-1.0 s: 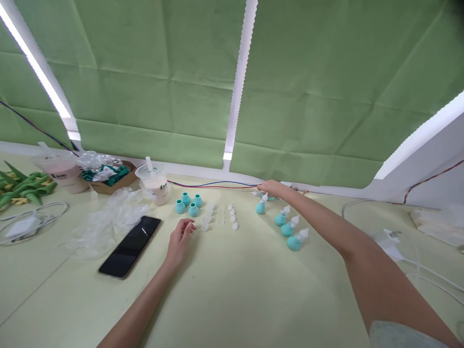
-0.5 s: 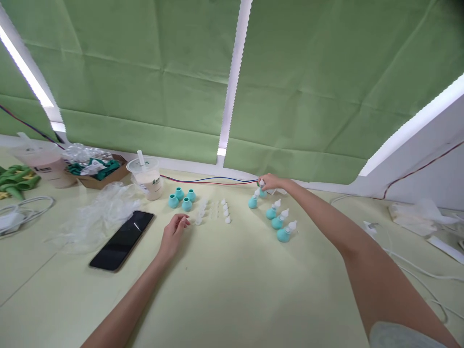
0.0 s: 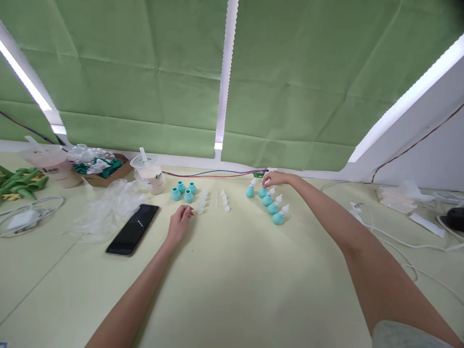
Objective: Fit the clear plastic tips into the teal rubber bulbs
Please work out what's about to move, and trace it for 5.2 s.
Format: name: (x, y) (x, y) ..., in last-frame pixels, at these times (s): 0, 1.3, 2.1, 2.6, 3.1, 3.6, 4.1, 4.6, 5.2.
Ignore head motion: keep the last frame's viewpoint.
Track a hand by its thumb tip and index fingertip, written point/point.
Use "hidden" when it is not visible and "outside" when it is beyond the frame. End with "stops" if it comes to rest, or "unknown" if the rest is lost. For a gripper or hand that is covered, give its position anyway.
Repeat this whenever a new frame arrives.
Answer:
white plastic collar: (227, 208) (227, 208) (206, 212) (206, 214) (211, 220) (214, 226) stops
left hand: (189, 207)/(193, 211) (190, 213)/(195, 215) (206, 221)/(205, 216) (206, 221)/(205, 217) (212, 230)/(211, 225) (216, 234)/(214, 231) (217, 236)/(216, 232) (217, 237)/(217, 233) (213, 231)/(216, 228)

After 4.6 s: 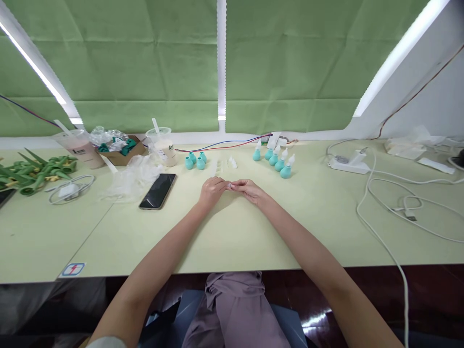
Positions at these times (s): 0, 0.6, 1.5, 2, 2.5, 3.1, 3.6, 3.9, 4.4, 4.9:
right hand: (229, 188)/(231, 184) (231, 183)/(230, 180) (231, 184)/(231, 182) (229, 185)/(230, 184) (230, 181)/(230, 179) (230, 185)/(230, 184) (229, 181)/(230, 181) (231, 178)/(230, 178) (230, 182)/(231, 181) (230, 183)/(231, 177)

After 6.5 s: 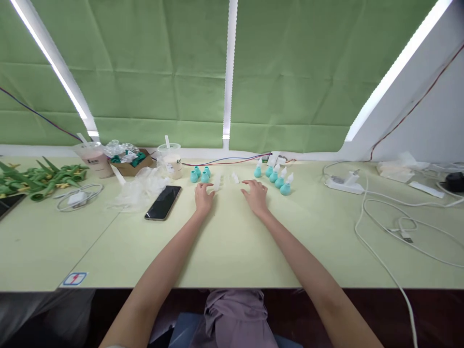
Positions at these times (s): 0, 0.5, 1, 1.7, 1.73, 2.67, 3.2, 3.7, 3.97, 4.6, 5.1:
clear plastic tip: (215, 188) (210, 190) (206, 183) (205, 184) (205, 184) (210, 185) (214, 187) (230, 199) stops
left hand: (213, 192)/(213, 186) (215, 192)/(213, 186) (209, 184)/(207, 183) (210, 185)/(208, 184) (210, 185)/(209, 184) (213, 186)/(211, 184) (218, 188)/(220, 190) (233, 197)/(233, 204) (234, 197)/(234, 202) stops
right hand: (244, 189)/(243, 182) (216, 186)/(215, 184) (221, 189)/(217, 183) (220, 186)/(214, 181) (220, 186)/(214, 181) (228, 183)/(225, 180) (227, 182)/(226, 183) (235, 195)/(234, 195) (235, 196)/(233, 195) (234, 196)/(232, 196) (234, 197)/(231, 191)

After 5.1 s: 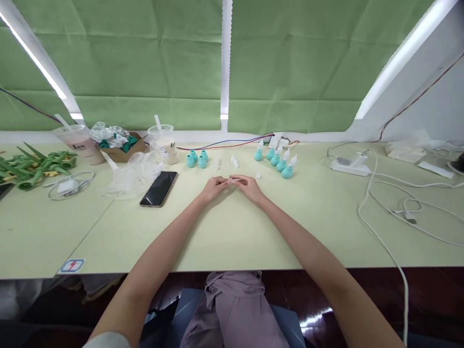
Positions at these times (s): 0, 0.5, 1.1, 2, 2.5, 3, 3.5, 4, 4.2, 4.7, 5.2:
white plastic collar: (258, 176) (258, 176) (258, 176) (258, 176) (253, 175) (238, 179) (236, 180) (237, 183) (237, 181) stops
left hand: (231, 181)/(233, 185) (233, 181)/(233, 188) (231, 184)/(231, 181) (231, 181)/(230, 179) (231, 181)/(229, 178) (234, 182)/(233, 180) (233, 182)/(232, 187) (234, 184)/(232, 186) (234, 183)/(234, 182) (221, 176)/(219, 163) (203, 161)/(201, 156)
right hand: (232, 182)/(229, 176) (234, 181)/(231, 178) (232, 181)/(232, 177) (238, 175)/(237, 170) (253, 177)/(249, 174) (238, 179)/(238, 176) (236, 181)/(238, 179) (237, 184)/(239, 182) (236, 183)/(237, 178) (237, 179)/(234, 179) (239, 176)/(235, 176)

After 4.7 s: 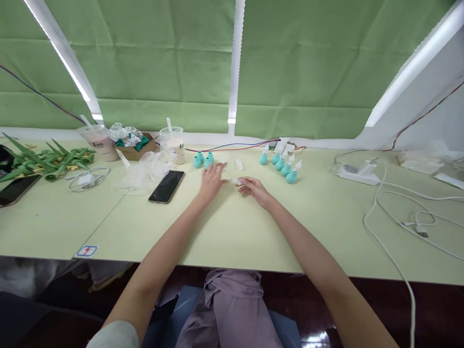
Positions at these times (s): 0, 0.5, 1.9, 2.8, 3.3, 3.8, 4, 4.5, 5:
teal rubber bulb: (208, 162) (208, 165) (231, 184) (234, 189) (237, 192) (233, 183) (232, 187) (238, 181) (263, 173)
white plastic collar: (239, 182) (243, 181) (246, 181) (241, 190) (243, 192) (240, 180) (233, 175) (240, 171) (266, 166)
clear plastic tip: (235, 181) (240, 181) (251, 181) hidden hidden (244, 176) (234, 168) (242, 164) (269, 161)
left hand: (226, 178)/(225, 166) (210, 163)/(208, 158) (238, 186)/(235, 181) (238, 193)/(239, 180) (241, 194)/(244, 180) (240, 183)/(238, 171) (232, 175)/(231, 168) (232, 175)/(231, 168) (208, 166)/(207, 165)
right hand: (241, 181)/(238, 181) (243, 179)/(239, 179) (242, 183)/(240, 180) (242, 190)/(239, 189) (242, 192)/(240, 190) (245, 177)/(245, 167) (238, 183)/(238, 170) (234, 186)/(233, 181) (258, 173)/(260, 172)

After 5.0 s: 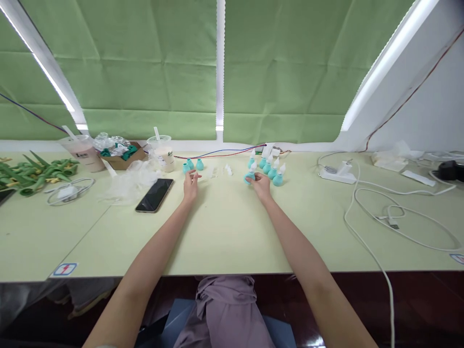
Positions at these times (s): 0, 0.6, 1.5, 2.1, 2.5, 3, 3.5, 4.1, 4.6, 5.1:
white plastic collar: (231, 173) (231, 173) (231, 173) (231, 173) (231, 173) (231, 172) (213, 178) (215, 182) (218, 185) (219, 189)
left hand: (197, 172)/(196, 171) (201, 177)/(202, 175) (206, 181)/(208, 179) (207, 181)/(210, 179) (207, 182)/(210, 179) (208, 182)/(210, 179) (212, 179)/(211, 177) (215, 183)/(215, 181) (217, 187)/(217, 183) (220, 190)/(220, 188)
right hand: (245, 177)/(248, 176) (246, 175)/(248, 174) (252, 168)/(255, 169) (249, 171)/(260, 163) (231, 175)/(235, 167) (229, 171)/(228, 172) (214, 178)/(214, 179) (224, 174)/(222, 174) (217, 175)/(216, 177) (218, 187)/(219, 188)

